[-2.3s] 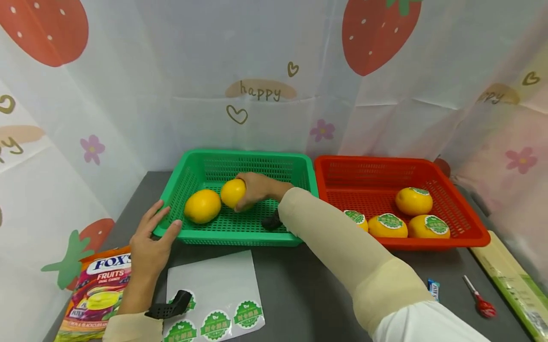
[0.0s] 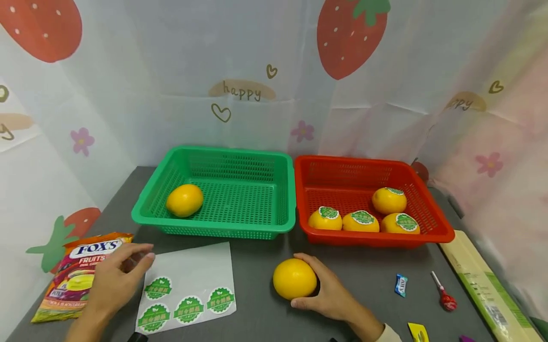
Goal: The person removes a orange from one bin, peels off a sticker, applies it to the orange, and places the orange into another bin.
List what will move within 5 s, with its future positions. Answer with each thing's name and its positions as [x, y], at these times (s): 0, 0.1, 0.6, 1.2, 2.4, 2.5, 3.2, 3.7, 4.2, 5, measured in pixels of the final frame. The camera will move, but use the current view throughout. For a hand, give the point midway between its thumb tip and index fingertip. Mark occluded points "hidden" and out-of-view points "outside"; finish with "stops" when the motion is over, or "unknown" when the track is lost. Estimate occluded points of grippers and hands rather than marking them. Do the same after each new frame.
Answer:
round green sticker: [158, 288] [158, 288] [159, 287] [160, 282] [263, 266] [274, 266] [296, 276] [296, 276] [296, 269] [295, 268]
left hand: [157, 243] [161, 252] [171, 269] [166, 262] [260, 247] [270, 247] [293, 258] [293, 256] [292, 254] [298, 259]

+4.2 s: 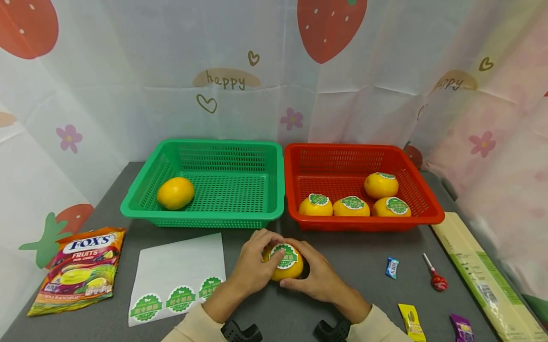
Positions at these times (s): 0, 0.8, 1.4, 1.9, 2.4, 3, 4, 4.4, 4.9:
right hand: [278, 254] [281, 249] [282, 246] [289, 240] [281, 246] [283, 243] [339, 210] [406, 197] [407, 206]

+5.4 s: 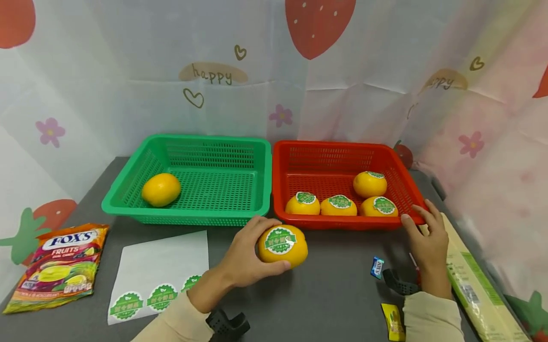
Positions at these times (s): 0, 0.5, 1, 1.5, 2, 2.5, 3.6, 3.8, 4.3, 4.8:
orange: [283, 246] [325, 182] [339, 169] [338, 183] [335, 189] [342, 189] [337, 190] stops
round green sticker: [280, 240] [326, 171] [341, 160] [340, 176] [337, 181] [345, 184] stops
left hand: [284, 238] [321, 175] [336, 164] [335, 176] [327, 180] [331, 178] [225, 159] [196, 166] [141, 183] [134, 194]

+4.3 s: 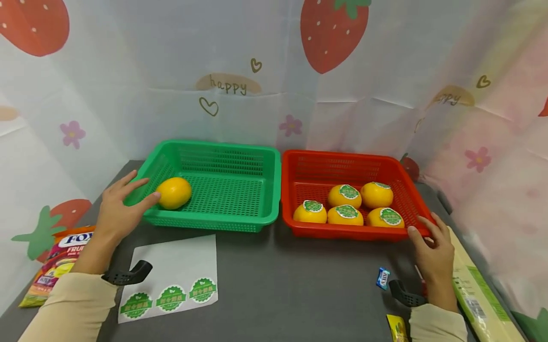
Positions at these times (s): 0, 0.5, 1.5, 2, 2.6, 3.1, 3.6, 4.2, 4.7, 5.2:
orange: [173, 193] [173, 193] [173, 193] [173, 193] [173, 193] [173, 193] [181, 203] [188, 204] [210, 181] [252, 221]
left hand: [157, 186] [150, 195] stops
right hand: [401, 218] [402, 220] [333, 174] [262, 162] [205, 164] [186, 179] [181, 188] [185, 199] [207, 177] [249, 216]

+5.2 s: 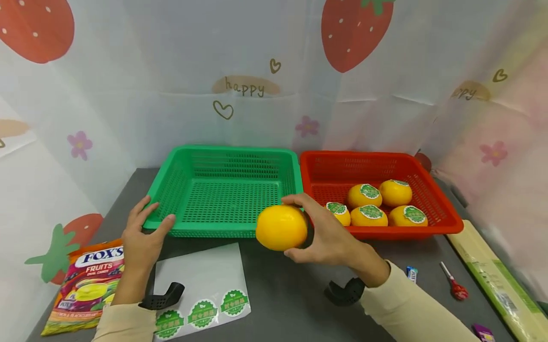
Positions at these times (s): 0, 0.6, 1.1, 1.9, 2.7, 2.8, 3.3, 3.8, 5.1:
orange: [282, 228] [311, 275] [312, 270] stops
round green sticker: [234, 303] [234, 303] [234, 303] [234, 303] [235, 304] [235, 303] [261, 284] [314, 273] [314, 265]
left hand: [170, 206] [171, 207] [170, 207] [232, 266] [237, 291] [236, 288] [258, 271] [311, 258] [313, 260]
right hand: [279, 223] [305, 267] [307, 261] [309, 261] [309, 259] [309, 259] [310, 263] [309, 260] [310, 256]

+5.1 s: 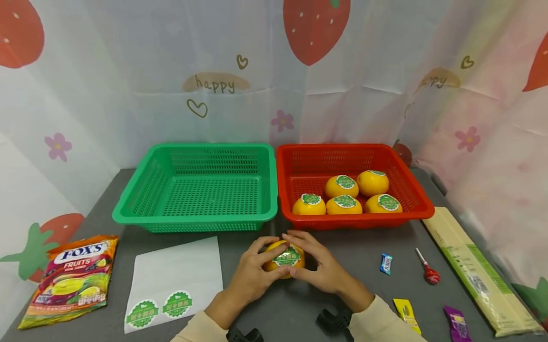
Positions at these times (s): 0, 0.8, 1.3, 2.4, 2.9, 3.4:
orange: [284, 259] [284, 257] [286, 254] [289, 257] [308, 226] [306, 178]
round green sticker: [287, 256] [286, 253] [287, 247] [290, 253] [309, 223] [308, 171]
left hand: [285, 251] [283, 244] [280, 243] [287, 251] [304, 221] [303, 172]
right hand: [282, 247] [284, 245] [287, 235] [404, 201] stops

